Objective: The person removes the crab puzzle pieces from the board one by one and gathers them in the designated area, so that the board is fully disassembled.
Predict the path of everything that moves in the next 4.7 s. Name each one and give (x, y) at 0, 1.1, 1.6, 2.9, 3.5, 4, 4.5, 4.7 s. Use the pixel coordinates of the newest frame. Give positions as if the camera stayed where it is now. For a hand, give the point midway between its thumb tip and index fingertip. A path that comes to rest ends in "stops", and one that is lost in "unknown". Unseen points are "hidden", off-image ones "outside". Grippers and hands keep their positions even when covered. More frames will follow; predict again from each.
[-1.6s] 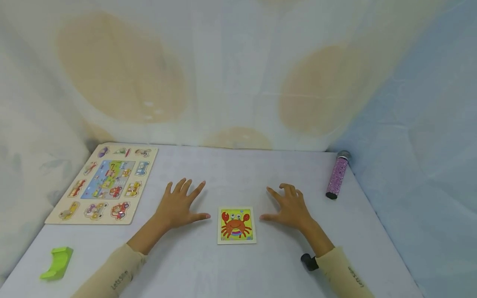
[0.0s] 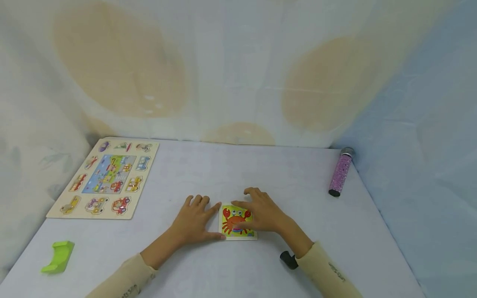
left hand: (224, 220) (225, 220) (225, 220) (232, 234) (242, 237) (239, 236) stops
right hand: (234, 216) (225, 216) (224, 214) (225, 213) (227, 210) (228, 207) (224, 204) (225, 203)

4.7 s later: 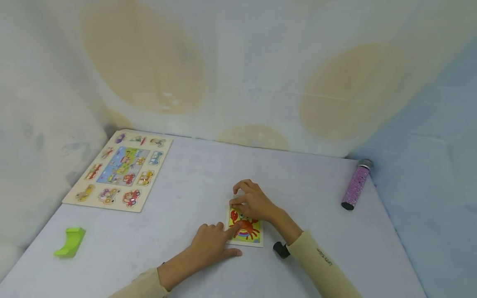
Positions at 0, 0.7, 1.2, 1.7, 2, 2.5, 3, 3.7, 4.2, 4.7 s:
crab left-claw puzzle piece: (234, 214) (234, 214) (234, 214) (234, 214) (234, 214) (234, 214) (234, 213) (262, 201) (273, 197) (274, 198)
left hand: (243, 239) (248, 234) (248, 234) (248, 233) (246, 233) (234, 242) stops
right hand: (232, 205) (234, 207) (234, 211) (235, 209) (236, 211) (234, 215) (234, 216) (262, 204) (271, 199) (261, 201)

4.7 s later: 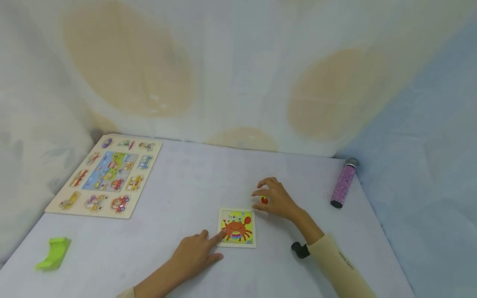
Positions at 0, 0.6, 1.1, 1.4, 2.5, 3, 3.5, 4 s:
left hand: (225, 246) (233, 239) (234, 238) (234, 239) (250, 232) (249, 234) stops
right hand: (253, 202) (237, 216) (236, 215) (237, 213) stops

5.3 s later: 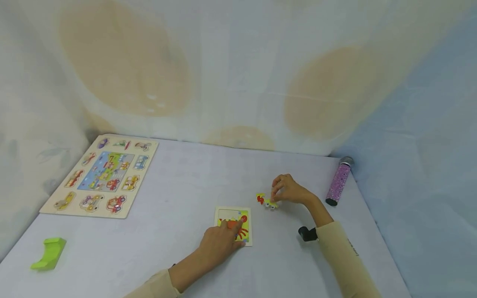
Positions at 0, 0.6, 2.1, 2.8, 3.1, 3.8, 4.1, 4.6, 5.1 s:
left hand: (246, 234) (245, 234) (230, 221) stops
right hand: (272, 200) (279, 195) (242, 216) (241, 217) stops

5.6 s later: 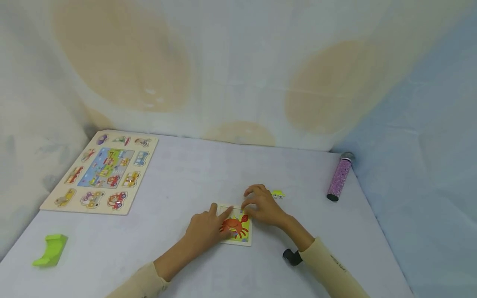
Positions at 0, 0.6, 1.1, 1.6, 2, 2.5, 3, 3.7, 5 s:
crab right-claw puzzle piece: (244, 216) (244, 216) (244, 216) (244, 216) (244, 216) (244, 216) (244, 214) (263, 208) hidden
left hand: (234, 222) (234, 220) (234, 221) (234, 220) (237, 224) (241, 239) stops
right hand: (245, 211) (248, 217) (243, 220) (248, 214) (249, 215) (249, 216) (249, 215) (269, 209) (270, 201)

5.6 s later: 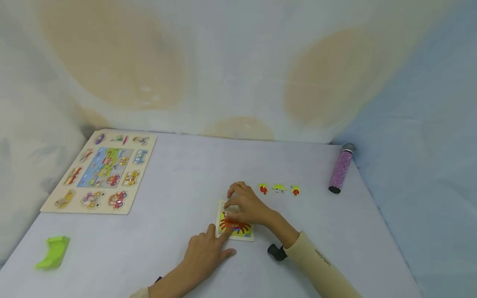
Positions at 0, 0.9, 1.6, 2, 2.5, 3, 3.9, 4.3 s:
left hand: (235, 240) (227, 238) (237, 237) (237, 238) (236, 237) (235, 240) (226, 243) (225, 243)

